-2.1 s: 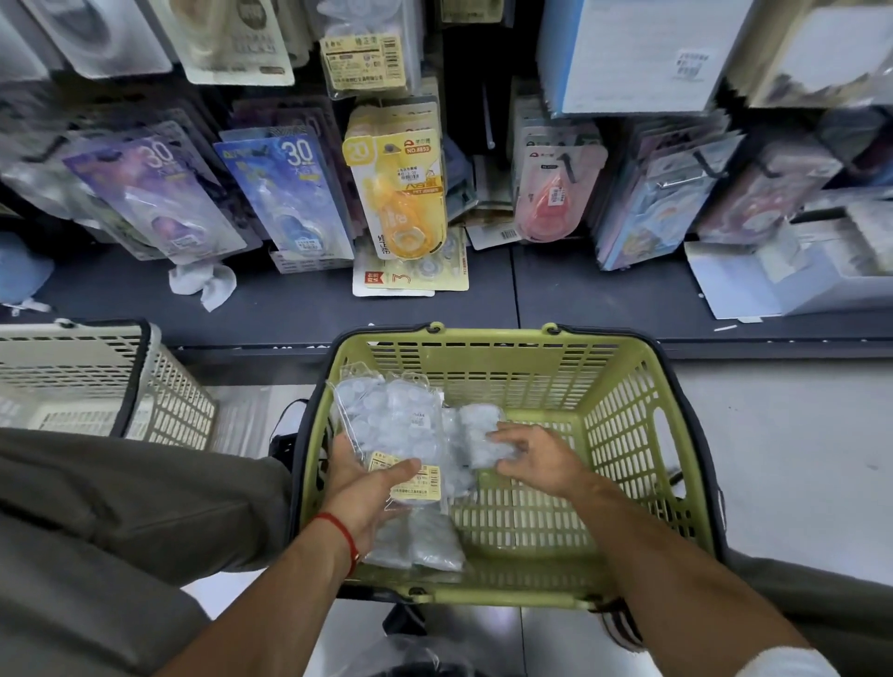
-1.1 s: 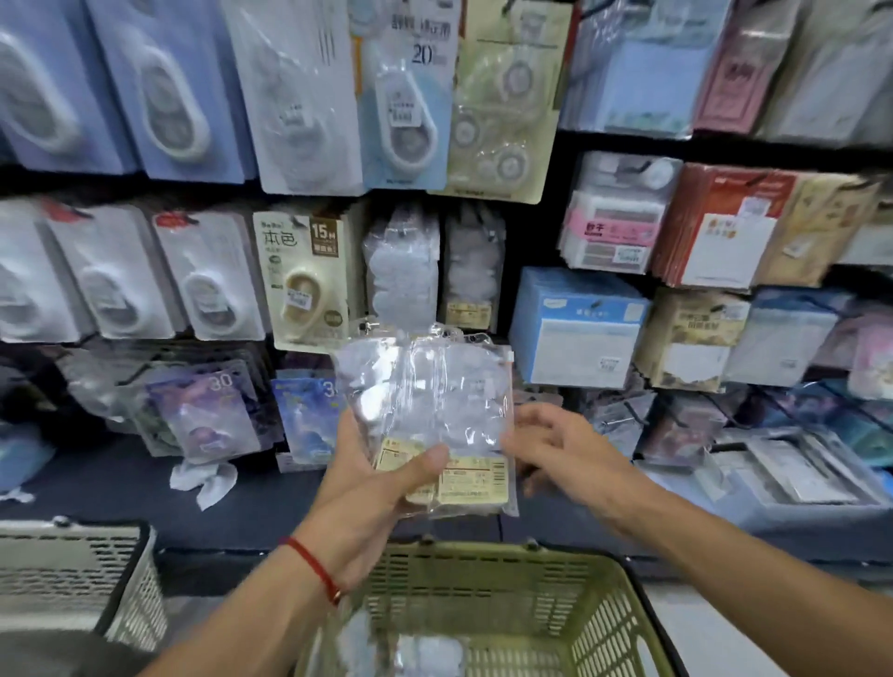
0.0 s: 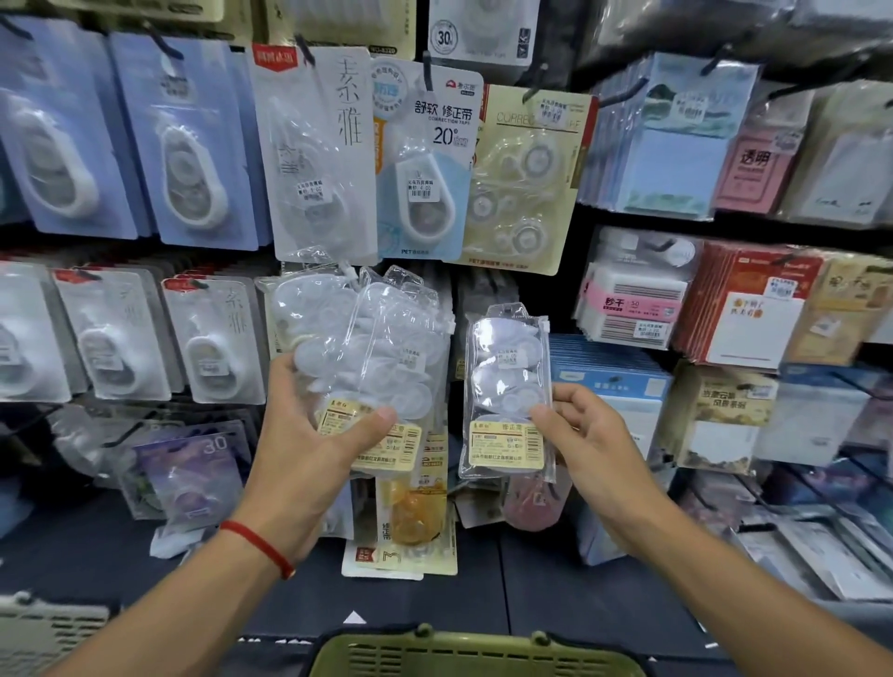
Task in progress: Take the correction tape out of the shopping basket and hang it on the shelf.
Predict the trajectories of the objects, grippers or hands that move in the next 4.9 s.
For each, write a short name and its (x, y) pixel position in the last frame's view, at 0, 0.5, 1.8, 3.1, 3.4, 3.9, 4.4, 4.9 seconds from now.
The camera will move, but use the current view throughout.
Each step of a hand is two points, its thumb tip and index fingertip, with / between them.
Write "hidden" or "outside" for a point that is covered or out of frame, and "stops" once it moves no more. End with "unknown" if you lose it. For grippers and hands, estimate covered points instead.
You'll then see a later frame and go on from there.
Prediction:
bunch of clear correction tape packs: (363, 366) (420, 400) (408, 385) (497, 391) (501, 391) (488, 350) stops
left hand: (398, 420)/(335, 345) (455, 466)/(403, 378) (425, 412)/(413, 391) (455, 471)/(451, 388) (458, 475)/(458, 389) (407, 444)/(435, 372) (394, 463)/(425, 399) outside
right hand: (532, 405)/(528, 393) (478, 432)/(475, 432) (515, 400)/(508, 409) (527, 397)/(513, 406) (531, 385)/(514, 392) (483, 433)/(477, 369) (478, 422)/(472, 363) outside

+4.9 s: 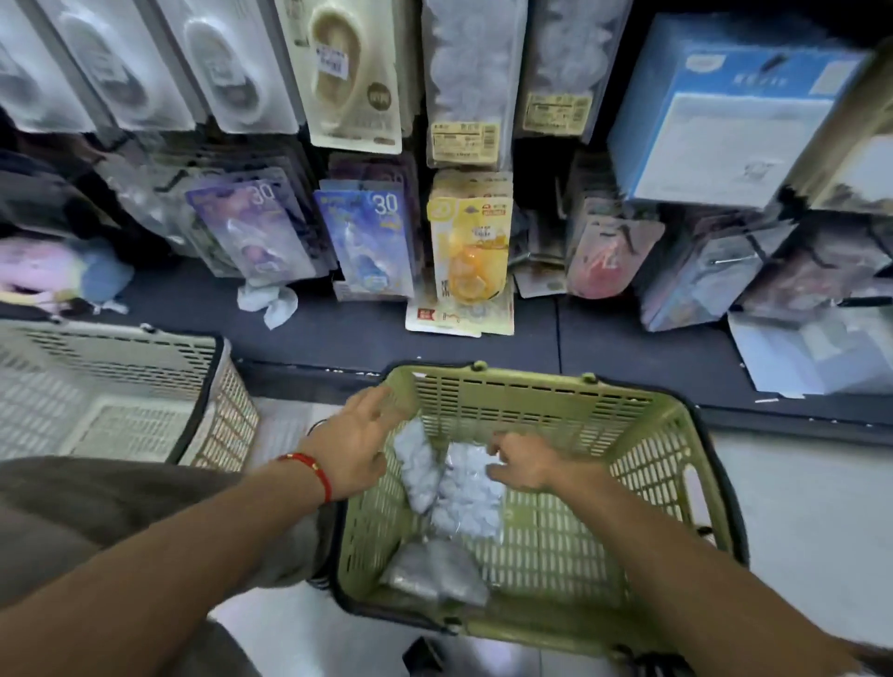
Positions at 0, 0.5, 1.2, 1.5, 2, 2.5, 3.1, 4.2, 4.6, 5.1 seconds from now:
stack of clear correction tape packs: (469, 491) (458, 474) (485, 448) (441, 449) (385, 424) (398, 441) (396, 434) (365, 412) (342, 419) (312, 421)
clear correction tape pack: (458, 572) (458, 572) (458, 572) (458, 572) (466, 577) (501, 563) (505, 456) hidden hidden hidden
clear correction tape pack: (414, 463) (414, 463) (414, 463) (414, 463) (414, 463) (414, 463) (414, 463) (433, 469) (463, 398) hidden
left hand: (374, 454)/(406, 405) (403, 486)/(402, 427) (413, 426)/(407, 425) (427, 425)/(440, 438) (377, 430)/(379, 411) (392, 443)/(390, 423) (378, 431)/(380, 415) (362, 415)/(334, 405) (352, 407)/(313, 407) (354, 403)/(306, 409)
right hand: (489, 466)/(491, 453) (456, 478)/(484, 468) (487, 473)/(490, 439) (458, 454)/(458, 404) (409, 588)/(415, 549) (476, 512)/(475, 526) (510, 438)/(496, 424) (448, 422)/(441, 443) (479, 437)/(476, 339) (419, 460)/(418, 451)

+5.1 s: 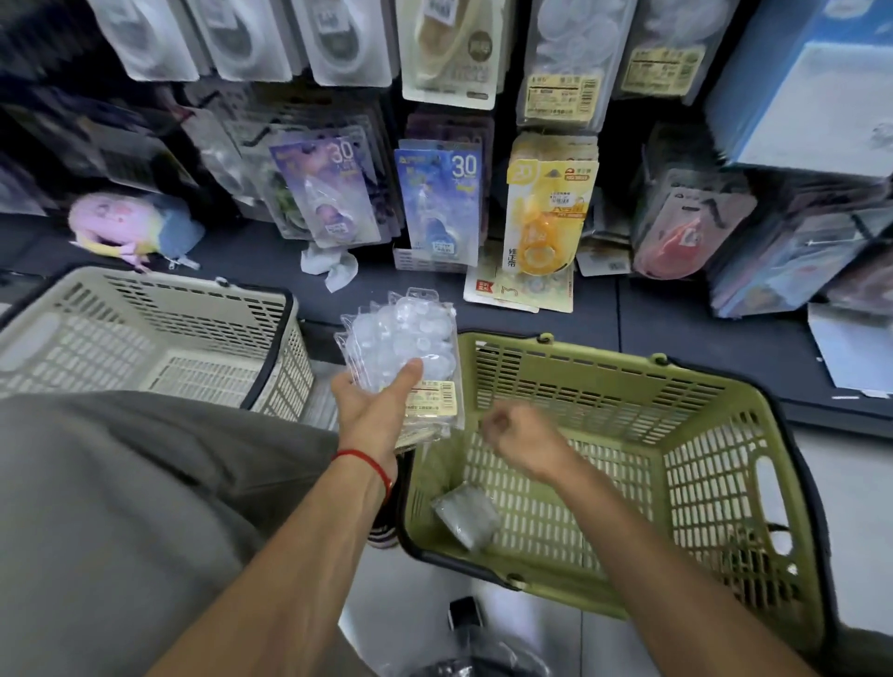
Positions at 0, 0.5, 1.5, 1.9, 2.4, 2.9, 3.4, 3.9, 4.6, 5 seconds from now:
stack of clear correction tape packs: (405, 366) (419, 370) outside outside outside (591, 37) (568, 6) (608, 43) (562, 52) (581, 52)
clear correction tape pack: (467, 515) (551, 445) outside outside outside hidden hidden hidden hidden hidden
clear correction tape pack: hidden hidden hidden hidden hidden hidden hidden hidden (744, 15) outside
left hand: (424, 363)/(374, 366) (438, 375)/(383, 369) outside outside outside (632, 0)/(555, 21) outside (668, 16)/(569, 12) (559, 35)/(538, 9) (631, 70)/(580, 14)
right hand: (479, 426)/(477, 418) (568, 449)/(554, 438) (796, 0)/outside (786, 4)/outside (748, 16)/outside outside outside (680, 37)/(676, 59) outside (705, 41)/(702, 62)

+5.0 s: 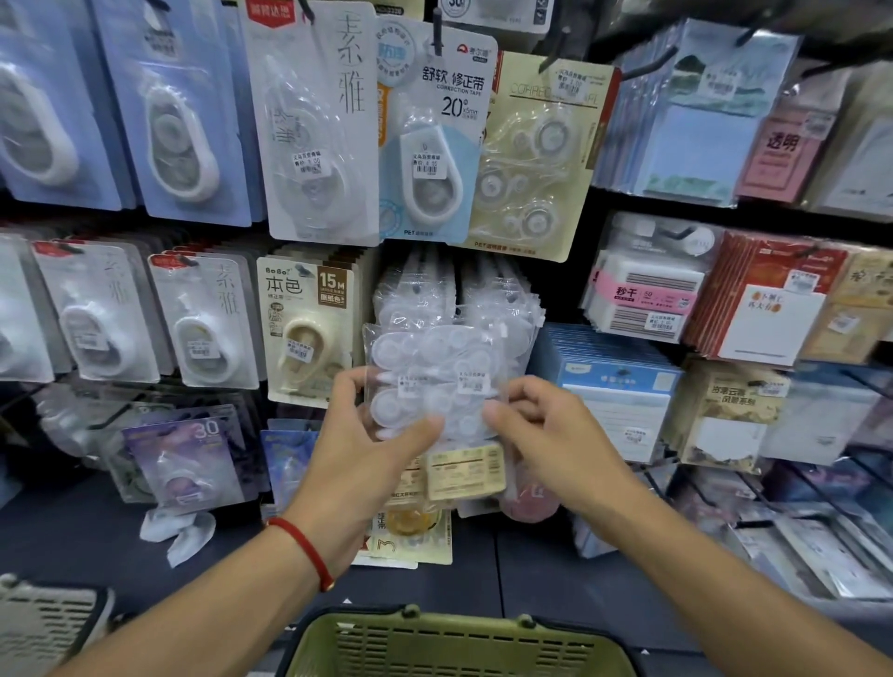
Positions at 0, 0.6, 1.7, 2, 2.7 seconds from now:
stack of clear correction tape packs: (402, 405) (396, 402) (508, 384) (507, 385) (496, 355)
clear correction tape pack: (463, 412) (509, 384) hidden hidden hidden
left hand: (438, 422)/(397, 382) (396, 408)/(378, 363) (461, 465)/(462, 374) (466, 468)/(465, 378) (408, 437)/(431, 367)
right hand: (487, 403)/(488, 415) (533, 371)/(528, 388) (535, 354)/(514, 367) (529, 346)/(521, 366) (508, 427)/(486, 375)

